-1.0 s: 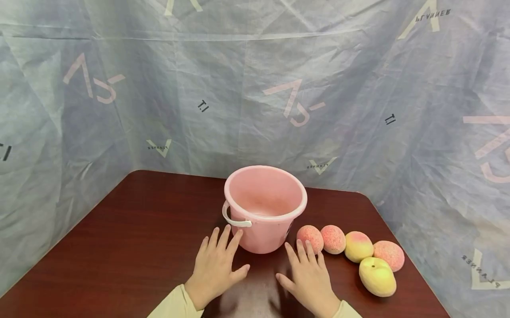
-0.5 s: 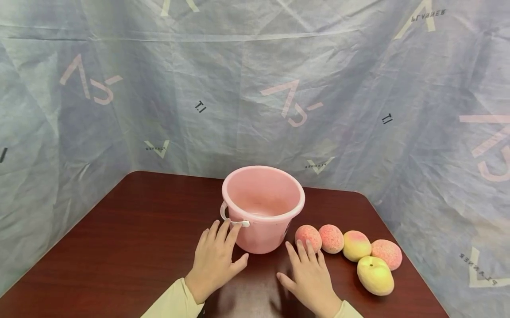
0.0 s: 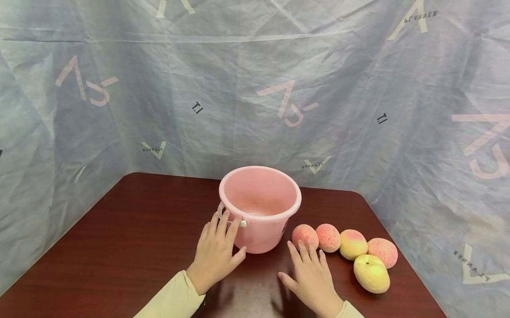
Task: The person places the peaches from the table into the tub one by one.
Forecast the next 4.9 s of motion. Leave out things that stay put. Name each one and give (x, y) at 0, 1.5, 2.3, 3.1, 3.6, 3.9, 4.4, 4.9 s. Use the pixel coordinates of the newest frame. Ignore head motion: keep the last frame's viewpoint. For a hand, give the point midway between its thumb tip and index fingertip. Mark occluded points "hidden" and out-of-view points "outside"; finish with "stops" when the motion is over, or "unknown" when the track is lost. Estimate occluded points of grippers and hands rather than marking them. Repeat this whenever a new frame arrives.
left hand: (242, 233) (253, 219) (252, 219) (250, 224) stops
right hand: (285, 259) (293, 258) (302, 261) (303, 261) (305, 259) (304, 256) (304, 251) (304, 249)

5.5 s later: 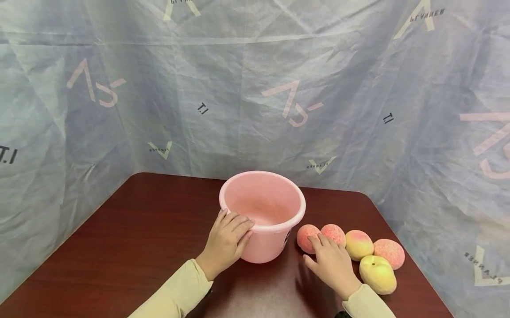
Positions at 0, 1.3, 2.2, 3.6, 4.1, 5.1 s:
right hand: (308, 249) (309, 248) (308, 241) (305, 239) stops

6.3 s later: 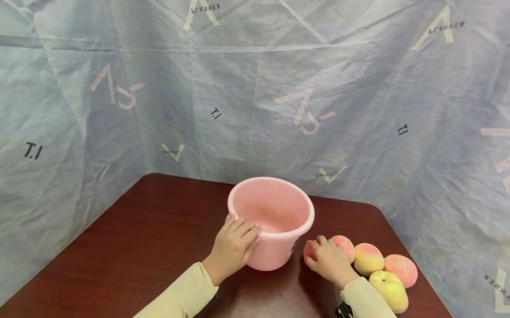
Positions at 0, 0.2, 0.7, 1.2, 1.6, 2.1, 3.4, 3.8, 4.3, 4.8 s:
small pink-red peach: (315, 254) (316, 255) (316, 257) (317, 259) (317, 261) stops
right hand: (308, 252) (310, 253) (312, 256) (311, 260) (313, 264) stops

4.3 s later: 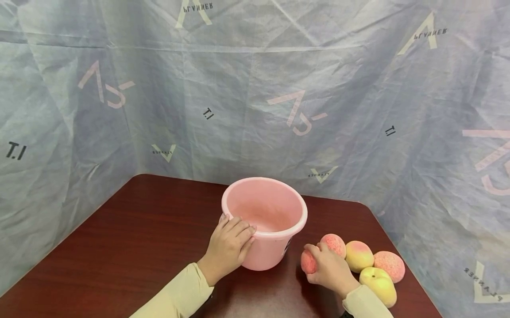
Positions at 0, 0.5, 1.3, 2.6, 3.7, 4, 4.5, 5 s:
small pink-red peach: (312, 261) (312, 261) (314, 260) (316, 252) (316, 248) (317, 247) (318, 245) (320, 242)
right hand: (308, 263) (307, 263) (309, 262) (312, 254) (312, 248) (313, 247) (315, 245) (316, 242)

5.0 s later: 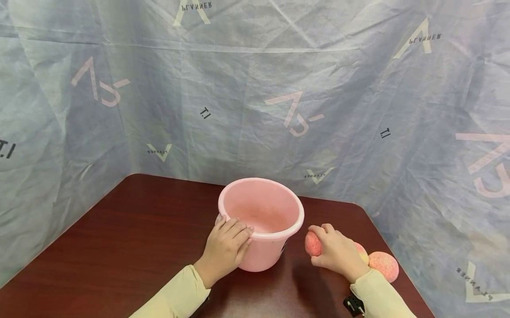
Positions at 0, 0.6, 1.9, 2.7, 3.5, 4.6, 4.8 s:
small pink-red peach: (316, 243) (318, 241) (314, 236) (319, 233) (319, 231) stops
right hand: (312, 243) (314, 241) (312, 235) (317, 233) (318, 231) stops

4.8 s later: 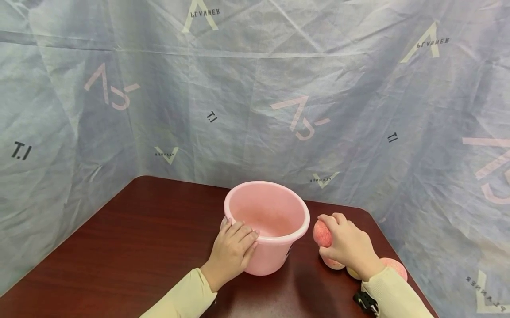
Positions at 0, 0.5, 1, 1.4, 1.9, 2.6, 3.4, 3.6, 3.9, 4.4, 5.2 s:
small pink-red peach: (325, 232) (325, 229) (325, 228) (326, 228) (323, 226) (321, 224) (322, 220) (320, 219) (317, 219) (313, 215) (302, 212)
right hand: (323, 233) (324, 231) (321, 229) (321, 229) (320, 226) (317, 224) (318, 220) (315, 219) (313, 219) (309, 216) (299, 214)

